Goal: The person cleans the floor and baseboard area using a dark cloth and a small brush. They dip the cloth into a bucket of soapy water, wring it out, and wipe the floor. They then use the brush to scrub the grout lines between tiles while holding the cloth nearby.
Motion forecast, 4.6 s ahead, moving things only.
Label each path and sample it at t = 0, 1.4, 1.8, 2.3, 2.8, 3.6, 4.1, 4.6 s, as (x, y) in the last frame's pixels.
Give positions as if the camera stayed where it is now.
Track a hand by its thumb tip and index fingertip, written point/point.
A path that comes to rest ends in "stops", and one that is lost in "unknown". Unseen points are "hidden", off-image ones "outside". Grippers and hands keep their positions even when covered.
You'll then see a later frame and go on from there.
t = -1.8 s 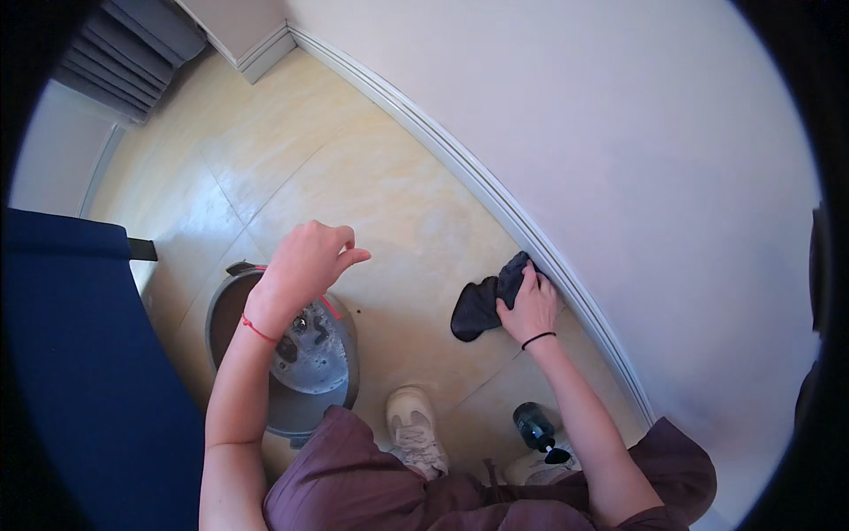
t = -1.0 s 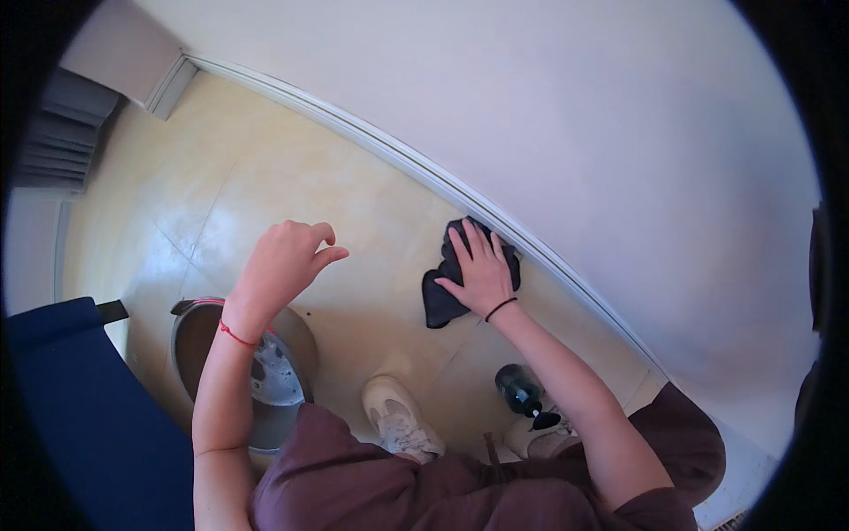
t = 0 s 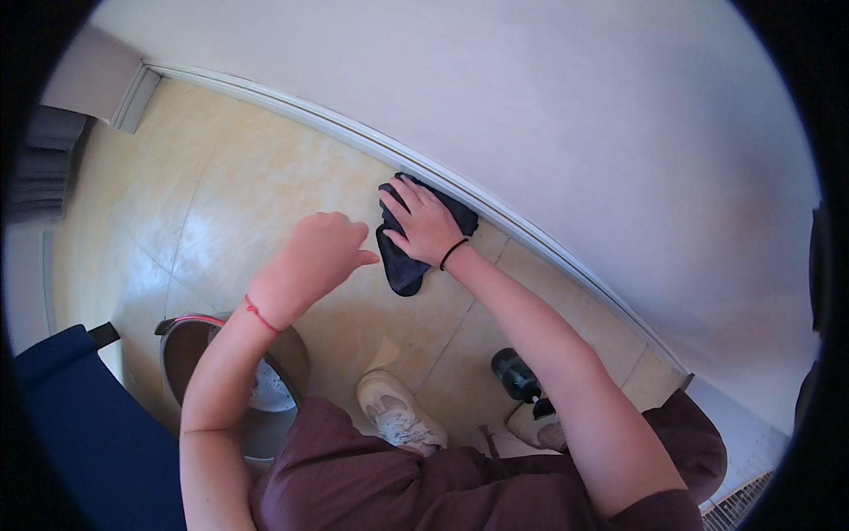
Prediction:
dark gray and blue cloth: (417, 235) (533, 305) (571, 319) (540, 301) (538, 298) (598, 329) (637, 357) (568, 399)
left hand: (369, 261)/(355, 243) (505, 335)/(534, 301) (549, 335)/(576, 323) (524, 294)/(540, 290) (511, 303)/(539, 284) (590, 319)/(597, 316) (584, 331)/(588, 327) (582, 341)/(585, 336)
right hand: (389, 234)/(386, 195) (547, 335)/(546, 283) (571, 346)/(593, 319) (524, 329)/(555, 293) (543, 316)/(558, 299) (596, 337)/(608, 327) (642, 360)/(650, 358) (562, 408)/(579, 400)

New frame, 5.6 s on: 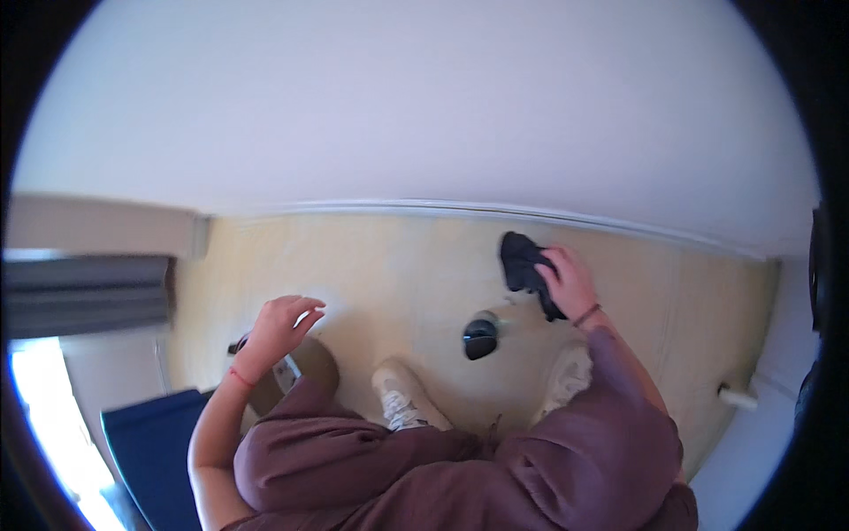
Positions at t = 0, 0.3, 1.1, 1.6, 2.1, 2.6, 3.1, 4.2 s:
dark gray and blue cloth: (528, 272) (552, 277) (424, 263) (241, 368) (329, 354) (313, 363) (270, 388) (329, 370)
small thin brush: hidden hidden (300, 358) (326, 392) hidden hidden hidden hidden
left hand: (321, 310)/(321, 303) (257, 328)/(259, 337) (287, 353)/(296, 352) (303, 383)/(301, 384) (327, 366)/(317, 344) (326, 374)/(316, 361) (244, 400)/(250, 399) (305, 370)/(317, 357)
right hand: (541, 267)/(546, 257) (570, 270)/(572, 259) (434, 238)/(438, 233) (230, 352)/(243, 345) (340, 350)/(331, 344) (298, 362)/(301, 355) (282, 346)/(277, 347) (308, 367)/(312, 359)

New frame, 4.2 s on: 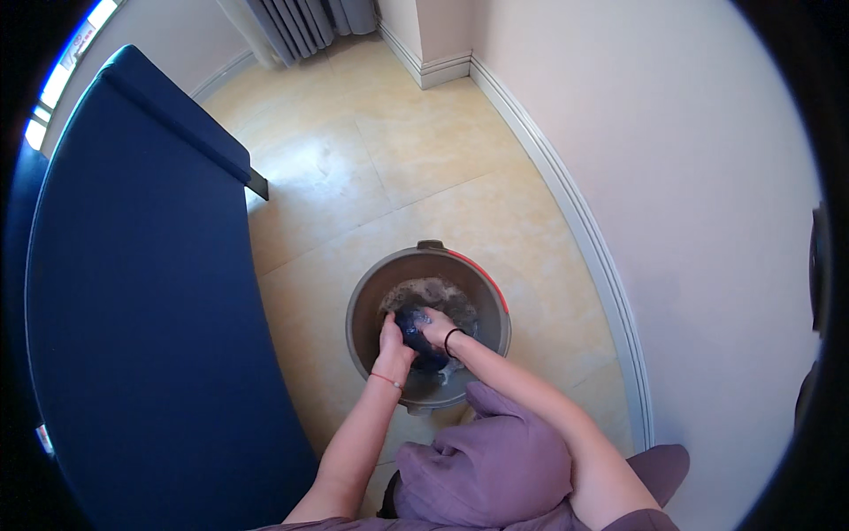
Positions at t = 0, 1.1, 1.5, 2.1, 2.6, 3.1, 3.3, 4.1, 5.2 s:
dark gray and blue cloth: (419, 337) (412, 342) (397, 347) (414, 336) (419, 338) (407, 331) (407, 345) (414, 344) (421, 338)
left hand: (393, 308)/(410, 309) (395, 324)/(384, 315) (385, 318)/(405, 319) (388, 322)/(403, 321) (398, 323)/(406, 323) (384, 323)/(402, 319) (394, 316)/(410, 314) (399, 323)/(422, 333) (404, 326)/(401, 324)
right hand: (413, 320)/(414, 311) (424, 345)/(418, 322) (402, 357)/(394, 346) (420, 308)/(424, 297) (440, 350)/(432, 333) (372, 350)/(384, 340) (385, 324)/(399, 315) (423, 365)/(421, 350) (438, 330)/(440, 329)

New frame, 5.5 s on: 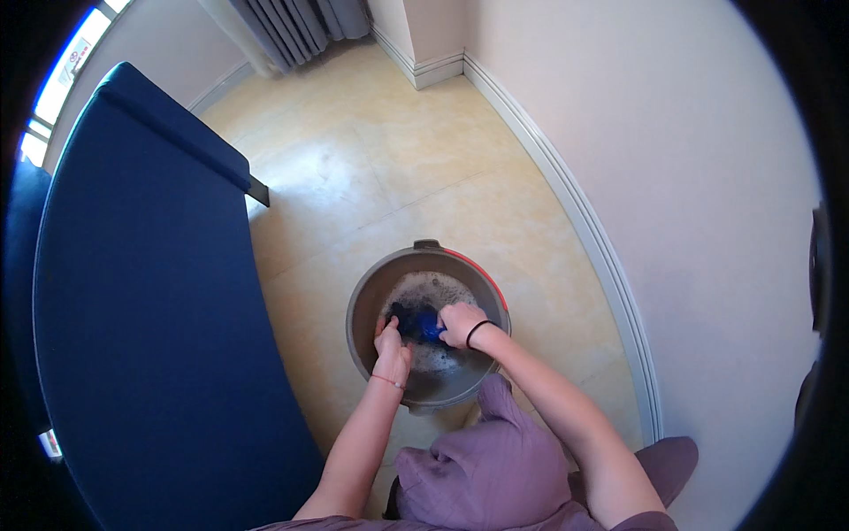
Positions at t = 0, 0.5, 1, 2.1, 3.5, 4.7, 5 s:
dark gray and blue cloth: (419, 324) (421, 319) (419, 326) (408, 320) (390, 326) (413, 332) (384, 344)
left hand: (396, 316)/(394, 313) (415, 331)/(399, 303) (391, 311)/(392, 316) (399, 322)/(399, 310) (328, 308)/(343, 302) (392, 328)/(408, 344) (411, 327)/(433, 321)
right hand: (447, 335)/(443, 328) (419, 298)/(410, 297) (443, 310)/(437, 295) (411, 326)/(419, 319) (437, 339)/(450, 323) (434, 329)/(427, 322) (394, 359)/(397, 339)

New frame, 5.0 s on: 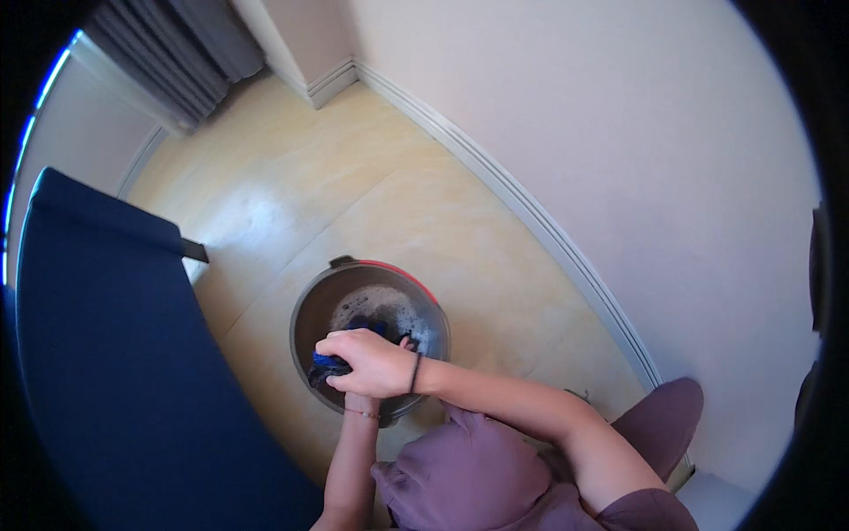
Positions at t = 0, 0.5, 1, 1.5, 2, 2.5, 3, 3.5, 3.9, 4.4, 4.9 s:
dark gray and blue cloth: (332, 366) (371, 345) (369, 349) (365, 350) (354, 351) (380, 341) (358, 330) (367, 342) (384, 352) (332, 349) (348, 349)
left hand: (360, 341)/(381, 329) (344, 331)/(344, 321) (366, 336)/(346, 332) (339, 332)/(344, 335) (353, 315)/(363, 320) (400, 338)/(390, 340) (380, 320)/(385, 314) (362, 319)/(360, 318) (393, 355)/(376, 364) (293, 320)/(311, 337) (377, 320)/(359, 339)
right hand: (333, 380)/(331, 360) (369, 320)/(395, 330) (369, 297)/(382, 318) (350, 318)/(362, 328) (341, 354)/(346, 354) (367, 394)/(364, 388) (377, 381)/(375, 378) (389, 295)/(397, 291) (377, 285)/(366, 331) (326, 336)/(330, 330) (343, 409)/(340, 406)

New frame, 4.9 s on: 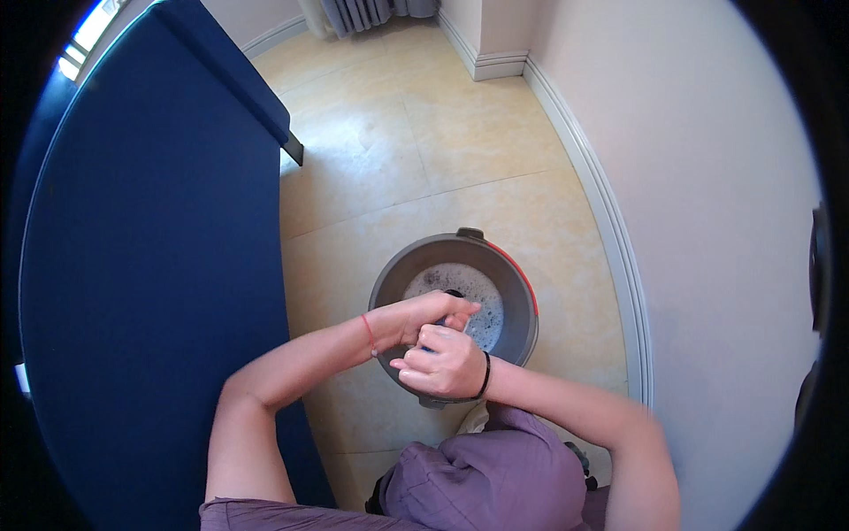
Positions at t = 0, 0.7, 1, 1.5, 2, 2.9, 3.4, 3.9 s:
dark gray and blue cloth: (444, 320) (469, 315) (458, 313) (432, 308) (323, 336) (379, 380) (480, 384) (606, 359)
small thin brush: hidden hidden hidden hidden hidden (519, 338) (577, 343) (642, 466)
left hand: (478, 305)/(454, 315) (469, 318)/(457, 319) (490, 322)/(482, 319) (411, 240)/(417, 269) (289, 277)/(309, 291) (389, 328)/(384, 346) (492, 325)/(478, 352) (627, 319)/(604, 341)
right hand: (414, 377)/(415, 372) (405, 348)/(401, 339) (414, 343)/(417, 341) (471, 327)/(469, 306) (477, 333)/(479, 336) (550, 341)/(543, 338) (605, 348)/(600, 341) (654, 478)/(648, 480)

